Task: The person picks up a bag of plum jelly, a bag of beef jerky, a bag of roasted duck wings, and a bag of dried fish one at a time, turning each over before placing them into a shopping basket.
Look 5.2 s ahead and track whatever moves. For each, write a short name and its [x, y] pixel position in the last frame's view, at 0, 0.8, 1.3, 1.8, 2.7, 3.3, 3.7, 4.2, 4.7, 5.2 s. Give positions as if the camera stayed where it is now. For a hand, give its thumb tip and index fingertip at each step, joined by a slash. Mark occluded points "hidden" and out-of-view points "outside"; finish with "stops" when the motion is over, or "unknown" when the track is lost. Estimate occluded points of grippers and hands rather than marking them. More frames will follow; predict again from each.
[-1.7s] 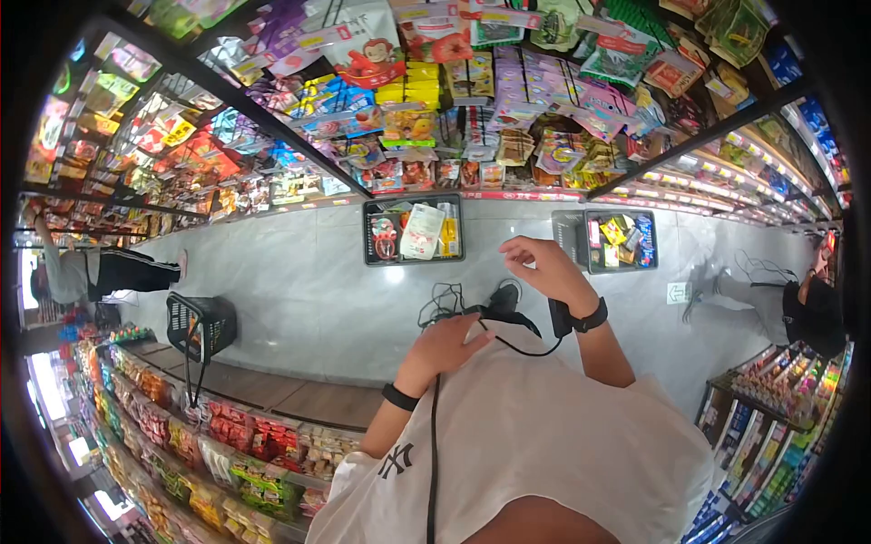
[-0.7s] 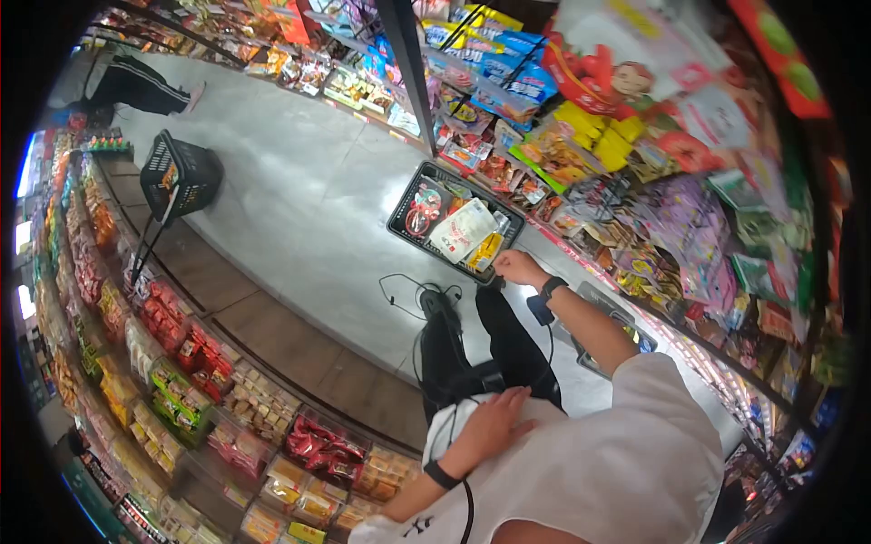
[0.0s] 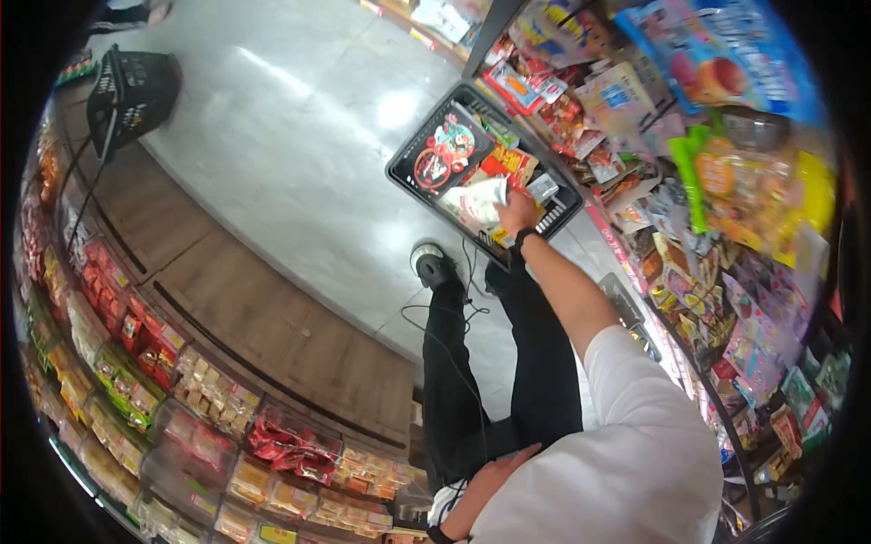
white roasted wing snack bag: [476, 204] outside hidden outside outside hidden hidden hidden hidden hidden
left hand: [533, 475]/[535, 446] outside unknown
right hand: [494, 204]/[508, 204] outside outside outside outside unknown

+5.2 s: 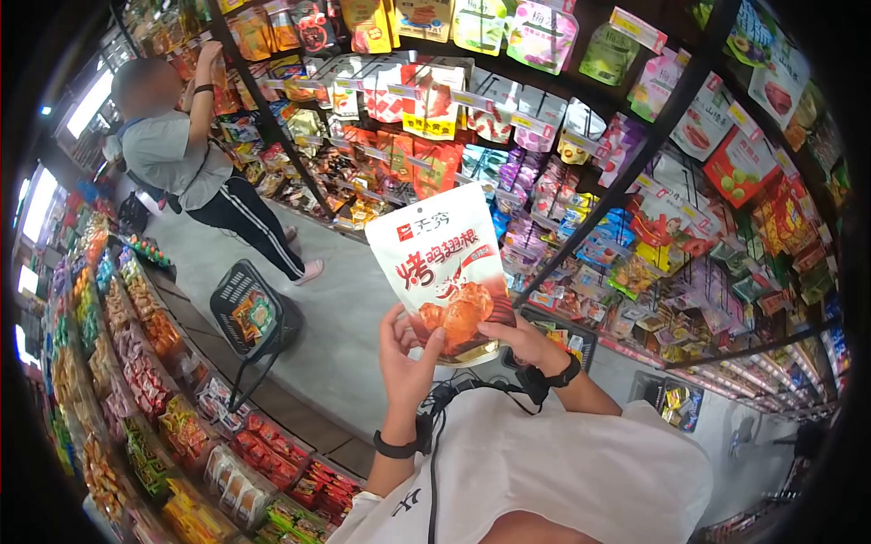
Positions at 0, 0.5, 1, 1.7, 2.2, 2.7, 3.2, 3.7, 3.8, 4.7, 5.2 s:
white roasted wing snack bag: [445, 276] [453, 298] [447, 289] [481, 213] [461, 197] [409, 207] [403, 210] [344, 192] [327, 180] [296, 120] [288, 106]
left hand: [440, 332]/[406, 305] [435, 340]/[407, 310] [432, 332]/[406, 304] [465, 248]/[442, 224] [435, 224]/[421, 201] [386, 219]/[381, 208] [383, 189]/[382, 191] [333, 177]/[336, 181] [316, 166]/[319, 169] [281, 114]/[282, 114] [278, 97]/[281, 97]
right hand: [480, 326]/[463, 309] [474, 341]/[464, 327] [466, 314]/[458, 304] [496, 228]/[489, 222] [467, 211]/[464, 213] [413, 228]/[414, 214] [414, 226]/[413, 213] [360, 197]/[359, 191] [344, 179]/[344, 176] [300, 108]/[301, 112] [292, 94]/[295, 96]

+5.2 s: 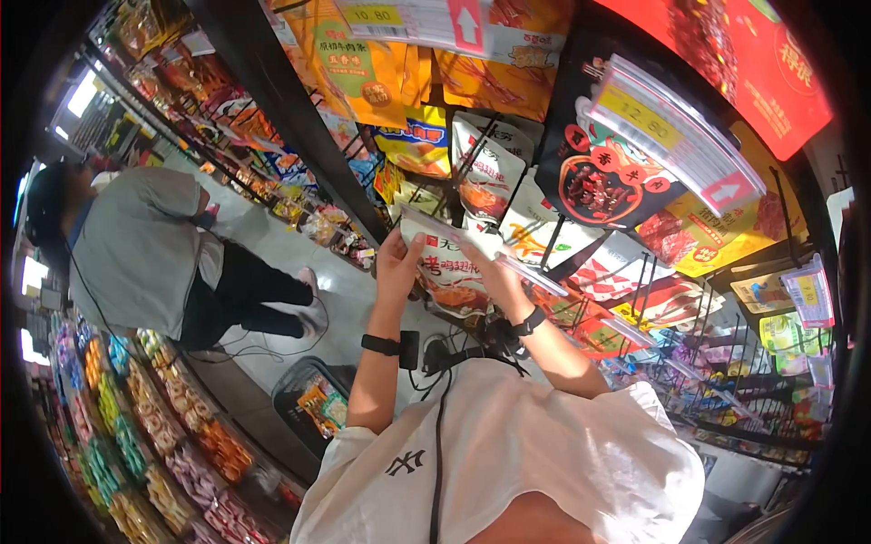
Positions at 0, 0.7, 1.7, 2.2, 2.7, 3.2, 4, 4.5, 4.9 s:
white roasted wing snack bag: [450, 267] [450, 252] [479, 198] hidden hidden hidden hidden hidden hidden
left hand: [420, 235]/[420, 226] [419, 220]/[417, 205] [474, 339]/[480, 332] [574, 501]/[576, 495] [598, 524]/[600, 516] outside/[628, 540] [664, 534]/[663, 526] [694, 509]/[693, 500] [690, 523]/[688, 516]
right hand: [464, 248]/[462, 241] [456, 224]/[457, 219] [535, 335]/[530, 330] [601, 537]/[604, 531] outside outside [677, 538]/[677, 534] [709, 500]/[707, 497] [715, 496]/[713, 494]

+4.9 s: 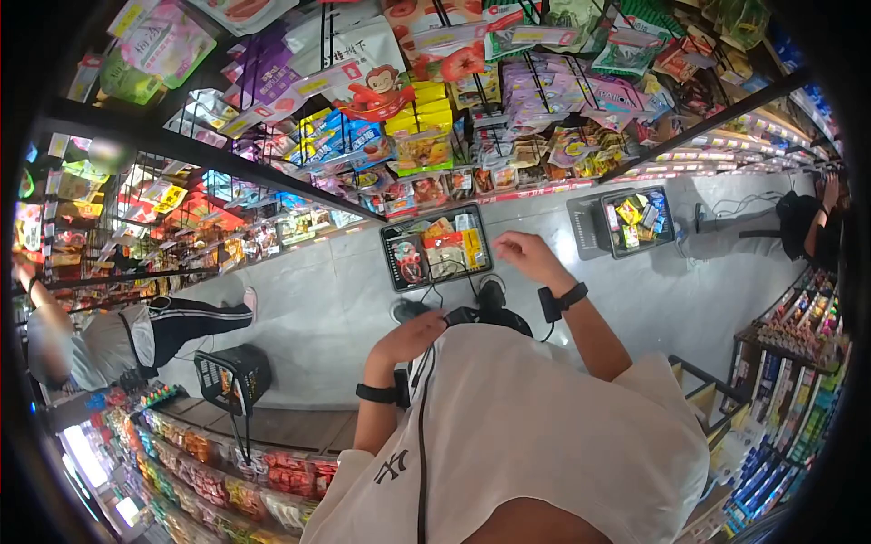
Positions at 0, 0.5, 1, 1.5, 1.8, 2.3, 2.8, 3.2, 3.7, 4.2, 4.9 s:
left hand: [441, 329]/[443, 315] [422, 352]/[421, 337] [406, 400]/[408, 383] outside outside outside outside [407, 508]/[402, 507] [431, 392]/[432, 397] [426, 350]/[432, 353] [419, 342]/[425, 345]
right hand: [502, 250]/[500, 247] [478, 273]/[474, 275] [453, 343]/[449, 342] [452, 378]/[450, 376] [458, 386]/[455, 383] [462, 386]/[458, 382] [460, 386]/[455, 381] [489, 342]/[482, 338] [509, 260]/[506, 259] [474, 267]/[479, 263] [464, 256]/[471, 259]

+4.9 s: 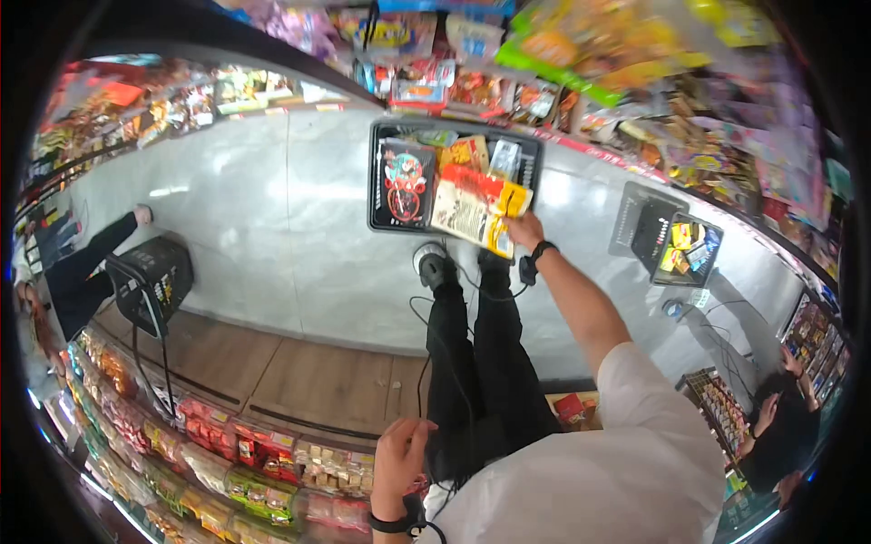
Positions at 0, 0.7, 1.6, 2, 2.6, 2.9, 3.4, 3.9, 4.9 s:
cream, red and yellow dried fish bag: [479, 209] hidden outside outside hidden outside outside outside outside
left hand: [424, 426]/[431, 426] outside outside outside outside outside outside outside outside

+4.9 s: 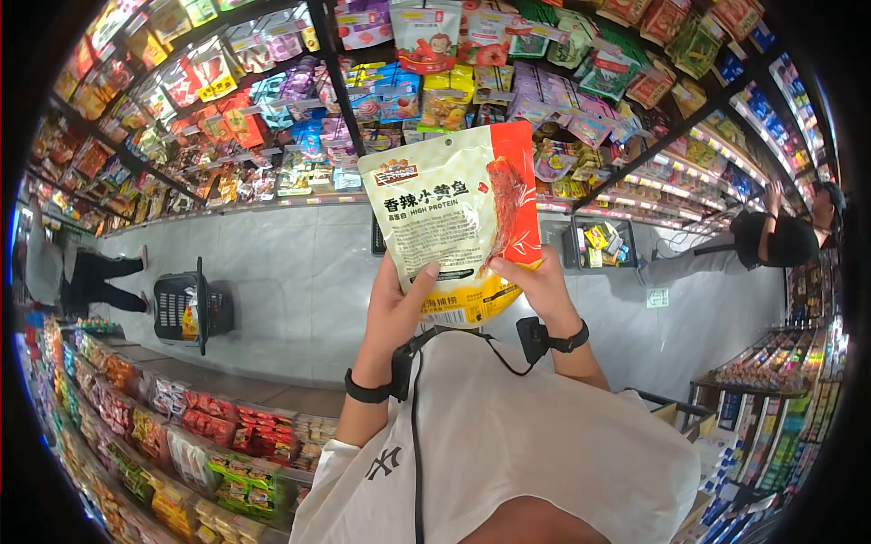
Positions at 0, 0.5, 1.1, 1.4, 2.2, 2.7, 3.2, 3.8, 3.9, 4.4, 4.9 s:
cream, red and yellow dried fish bag: [455, 223] [331, 250] [254, 272] [221, 233] [219, 128] [180, 123] [194, 102] [191, 94] stops
left hand: [433, 267]/[422, 233] [319, 296]/[309, 272] [249, 310]/[246, 294] [229, 271]/[216, 250] [207, 153]/[201, 136] [170, 140]/[161, 133] [183, 118]/[181, 109] [176, 109]/[178, 101] stops
right hand: [494, 262]/[489, 253] [373, 281]/[370, 269] [294, 278]/[300, 253] [239, 255]/[248, 200] [223, 134]/[224, 133] [184, 118]/[188, 118] [200, 97]/[202, 98] [197, 90]/[200, 91] stops

